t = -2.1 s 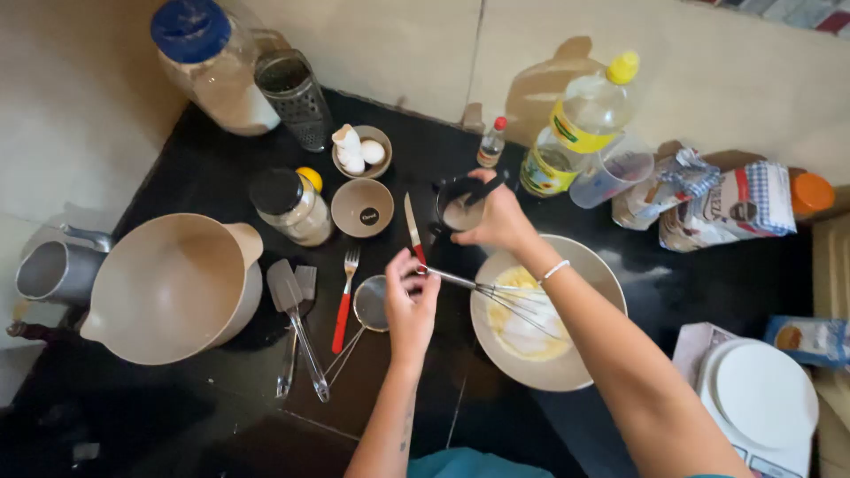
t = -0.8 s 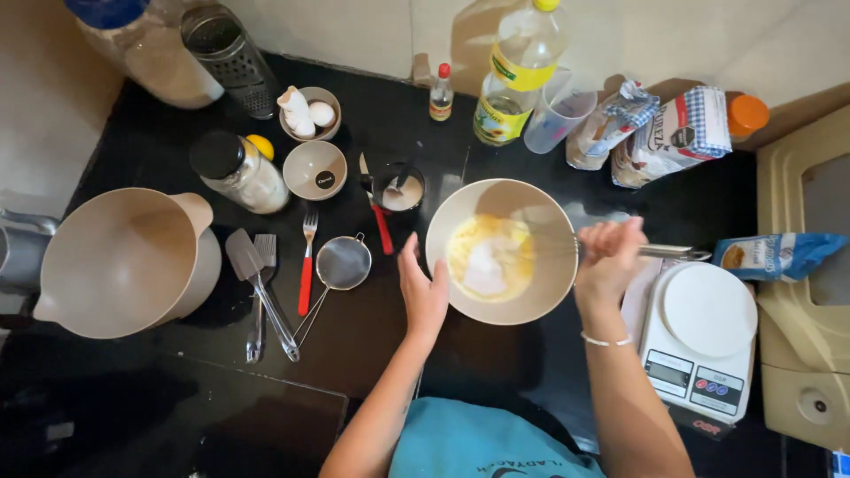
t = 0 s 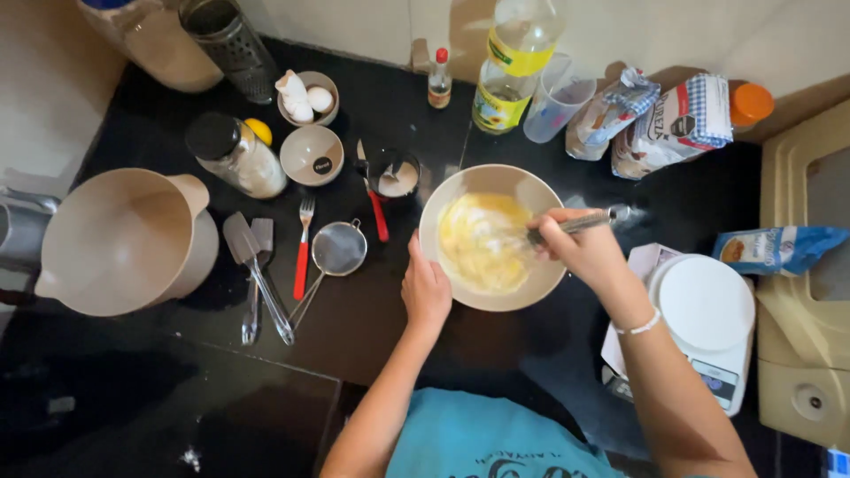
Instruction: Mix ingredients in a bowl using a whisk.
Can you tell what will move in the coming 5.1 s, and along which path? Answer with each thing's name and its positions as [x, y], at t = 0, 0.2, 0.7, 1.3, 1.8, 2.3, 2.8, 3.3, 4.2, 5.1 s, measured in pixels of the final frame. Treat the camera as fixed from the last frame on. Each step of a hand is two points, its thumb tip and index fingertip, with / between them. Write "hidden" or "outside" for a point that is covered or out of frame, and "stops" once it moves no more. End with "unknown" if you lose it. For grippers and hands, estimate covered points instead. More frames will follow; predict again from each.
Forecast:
metal wire whisk: [537, 235] [541, 226] [552, 218] [544, 214] [546, 231] [539, 243] [551, 253] [546, 250] [565, 237] [551, 245]
left hand: [427, 268]/[419, 233] [429, 272]/[420, 237] [429, 275]/[420, 240] [429, 274]/[420, 238] [431, 274]/[423, 238] [431, 274]/[423, 237] [430, 274]/[421, 237] [437, 280]/[420, 239] [424, 239]/[423, 217] [423, 265]/[412, 233]
right hand: [540, 227]/[529, 234] [547, 215]/[531, 220] [563, 204]/[557, 223] [547, 201]/[546, 224] [543, 220]/[533, 229] [532, 231]/[527, 247] [555, 236]/[544, 245] [555, 236]/[542, 240] [576, 227]/[559, 228] [559, 228]/[544, 234]

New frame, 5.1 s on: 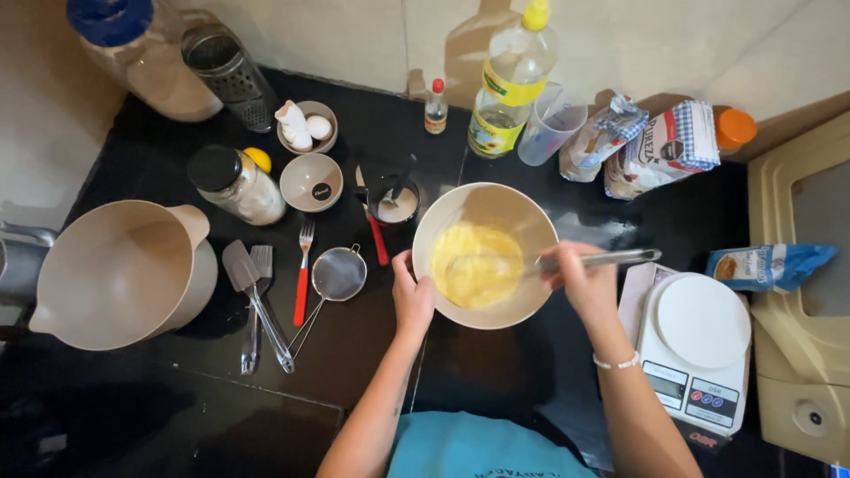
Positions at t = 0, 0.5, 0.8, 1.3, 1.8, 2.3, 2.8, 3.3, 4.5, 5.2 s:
metal wire whisk: [550, 264] [549, 260] [563, 252] [553, 255] [542, 263] [530, 237] [533, 241] [570, 246] [546, 264] [568, 250]
left hand: [423, 283]/[412, 252] [425, 286]/[412, 254] [427, 289]/[415, 248] [426, 287]/[413, 247] [427, 288]/[414, 248] [428, 288]/[415, 247] [427, 291]/[413, 249] [427, 291]/[414, 249] [423, 263]/[415, 241] [422, 272]/[411, 247]
right hand: [557, 247]/[543, 253] [557, 244]/[542, 248] [571, 237]/[554, 240] [564, 237]/[549, 241] [552, 246]/[539, 250] [524, 227]/[523, 232] [537, 230]/[524, 233] [585, 232]/[563, 235] [554, 251]/[541, 254] [580, 237]/[561, 237]

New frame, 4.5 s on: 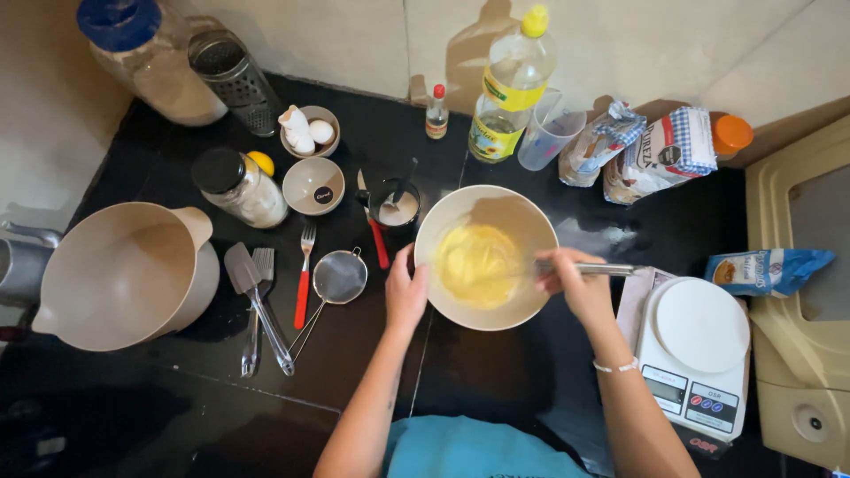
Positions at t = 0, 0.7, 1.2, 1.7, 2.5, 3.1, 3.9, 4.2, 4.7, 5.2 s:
metal wire whisk: [545, 267] [566, 253] [566, 262] [557, 264] [559, 260] [567, 252] [571, 248] [568, 250] [572, 250] [564, 261]
left hand: [422, 266]/[415, 244] [422, 275]/[410, 250] [420, 279]/[415, 250] [420, 281]/[416, 252] [426, 287]/[418, 257] [427, 289]/[418, 258] [432, 285]/[419, 262] [421, 243]/[419, 234] [429, 260]/[426, 248] [425, 263]/[422, 254]
right hand: [553, 254]/[540, 257] [578, 240]/[559, 240] [573, 247]/[559, 248] [568, 251]/[552, 253] [572, 245]/[556, 248] [591, 240]/[569, 241] [591, 239]/[571, 237] [581, 242]/[567, 242] [595, 240]/[573, 239] [579, 246]/[561, 247]

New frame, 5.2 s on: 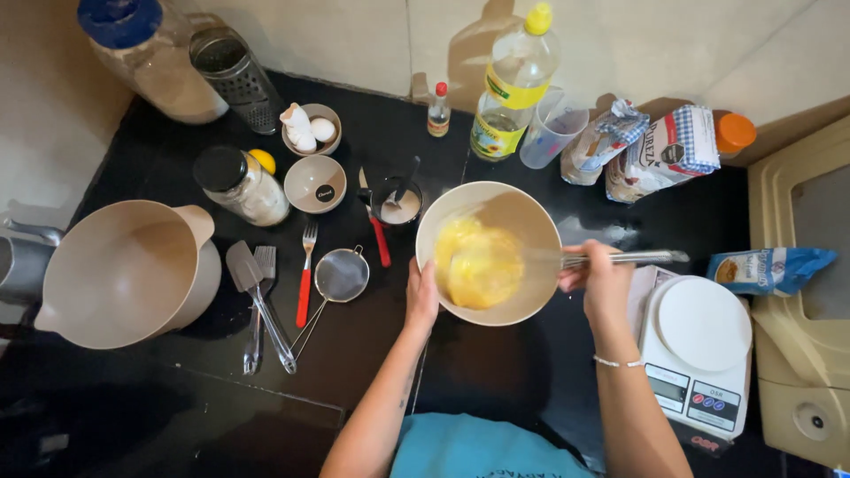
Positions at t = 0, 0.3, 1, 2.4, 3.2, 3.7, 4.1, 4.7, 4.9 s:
metal wire whisk: [568, 260] [574, 254] [558, 267] [554, 275] [554, 270] [573, 260] [569, 268] [572, 268] [555, 273]
left hand: [429, 262]/[425, 252] [436, 275]/[429, 267] [412, 259]/[405, 252] [436, 291]/[410, 257] [437, 287]/[419, 256] [424, 275]/[407, 256] [423, 273]/[406, 255] [428, 282]/[404, 254] [446, 300]/[413, 272]
right hand: [584, 246]/[566, 247] [593, 244]/[575, 244] [573, 255]/[557, 256] [569, 262]/[554, 263] [567, 261]/[554, 260] [584, 253]/[573, 250] [586, 258]/[568, 256] [590, 258]/[575, 255] [573, 265]/[558, 263]

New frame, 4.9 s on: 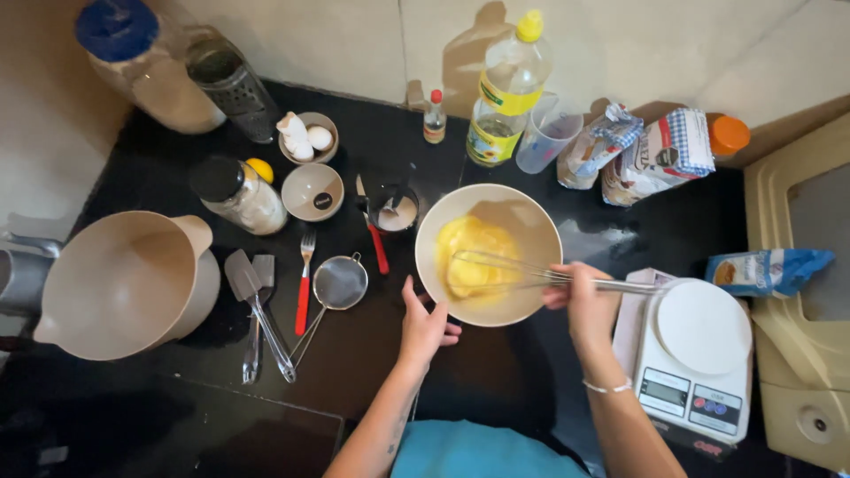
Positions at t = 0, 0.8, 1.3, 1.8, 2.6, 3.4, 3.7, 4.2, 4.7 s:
metal wire whisk: [551, 276] [550, 278] [574, 269] [573, 262] [568, 274] [562, 279] [565, 277] [550, 283] [569, 265]
left hand: [444, 305]/[410, 278] [418, 285]/[394, 266] [421, 265]/[415, 256] [435, 294]/[406, 277] [423, 283]/[402, 265] [436, 297]/[403, 283] [424, 290]/[395, 274] [422, 271]/[405, 258] [424, 270]/[395, 251]
right hand: [569, 268]/[554, 266] [560, 269]/[547, 268] [589, 263]/[574, 258] [599, 263]/[581, 255] [584, 267]/[564, 265] [575, 270]/[560, 269] [576, 267]/[561, 267] [561, 273]/[546, 271] [588, 265]/[573, 258]

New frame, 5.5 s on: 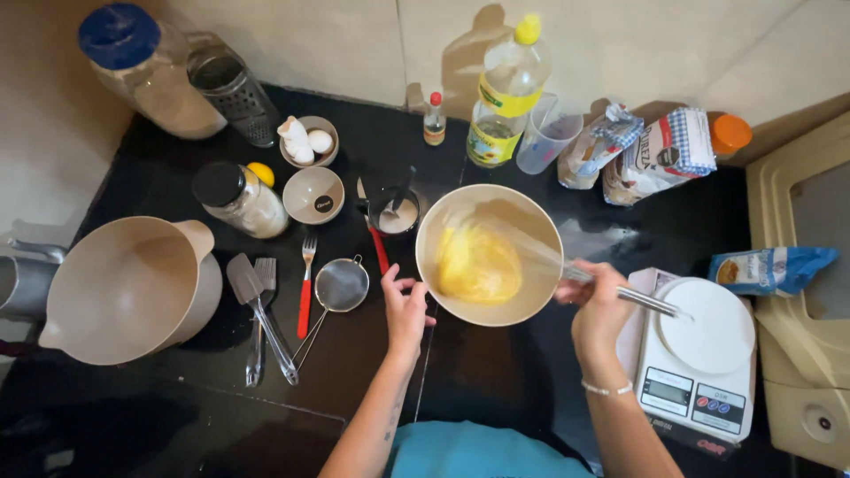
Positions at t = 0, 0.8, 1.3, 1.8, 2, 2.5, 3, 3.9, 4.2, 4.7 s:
metal wire whisk: [574, 272] [544, 288] [557, 276] [572, 270] [561, 282] [554, 283] [549, 282] [564, 270] [570, 266] [552, 279]
left hand: [423, 284]/[396, 269] [441, 288]/[405, 269] [425, 285]/[398, 271] [429, 275]/[416, 256] [447, 293]/[424, 267] stops
right hand: [589, 267]/[575, 263] [555, 282]/[542, 279] [568, 271]/[559, 265] [593, 268]/[576, 263] [573, 271]/[559, 268] [564, 270]/[554, 273] [563, 270]/[549, 273] [580, 256]/[564, 260] [589, 257]/[575, 256] [566, 267]/[550, 268]

